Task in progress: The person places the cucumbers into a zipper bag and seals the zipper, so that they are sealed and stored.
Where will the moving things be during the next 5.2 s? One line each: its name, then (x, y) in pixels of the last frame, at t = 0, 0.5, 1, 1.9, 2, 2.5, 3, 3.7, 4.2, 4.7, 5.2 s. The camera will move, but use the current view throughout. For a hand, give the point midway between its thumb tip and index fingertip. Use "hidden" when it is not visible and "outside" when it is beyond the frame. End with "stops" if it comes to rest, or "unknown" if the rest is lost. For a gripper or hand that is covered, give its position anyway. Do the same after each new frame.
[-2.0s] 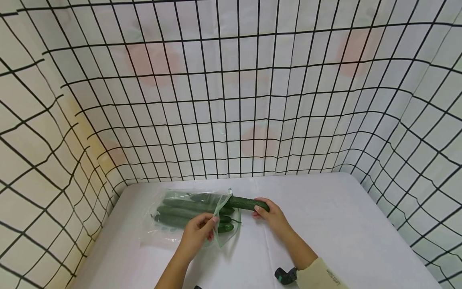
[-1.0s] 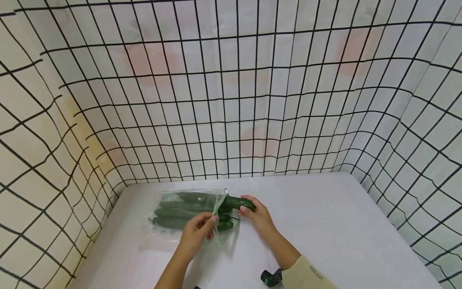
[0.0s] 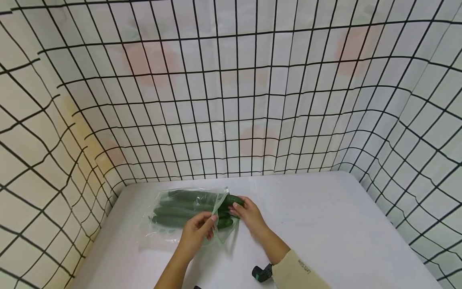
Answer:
clear zipper bag with green print: (188, 218) (188, 219) (185, 219) (185, 218) (185, 218) (189, 212) (191, 216) (214, 213) (217, 211) (234, 212) (233, 214)
dark green cucumber: (205, 199) (202, 199) (194, 200) (193, 199) (193, 199) (193, 200) (202, 208) (217, 212) (210, 221) hidden hidden
left hand: (221, 217) (221, 216) (220, 216) (221, 217) (219, 216) (211, 208) (205, 194) (195, 175) (183, 162) (200, 172) (196, 177)
right hand: (237, 201) (235, 200) (224, 202) (225, 204) (229, 202) (248, 201) (244, 201) (243, 201) (263, 182) (272, 169) (262, 169)

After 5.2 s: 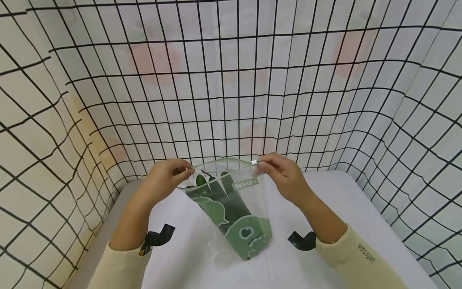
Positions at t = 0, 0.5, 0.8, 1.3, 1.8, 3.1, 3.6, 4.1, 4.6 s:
clear zipper bag with green print: (232, 207) (237, 211) (239, 213) (238, 214) (239, 213) (241, 201) (240, 198) (238, 193) (237, 188)
left hand: (198, 173) (201, 177) (207, 175) (242, 165) (244, 166) (231, 166) (221, 163) (211, 161) (196, 159)
right hand: (261, 165) (252, 164) (248, 165) (246, 165) (247, 166) (260, 154) (272, 149) (279, 145) (287, 143)

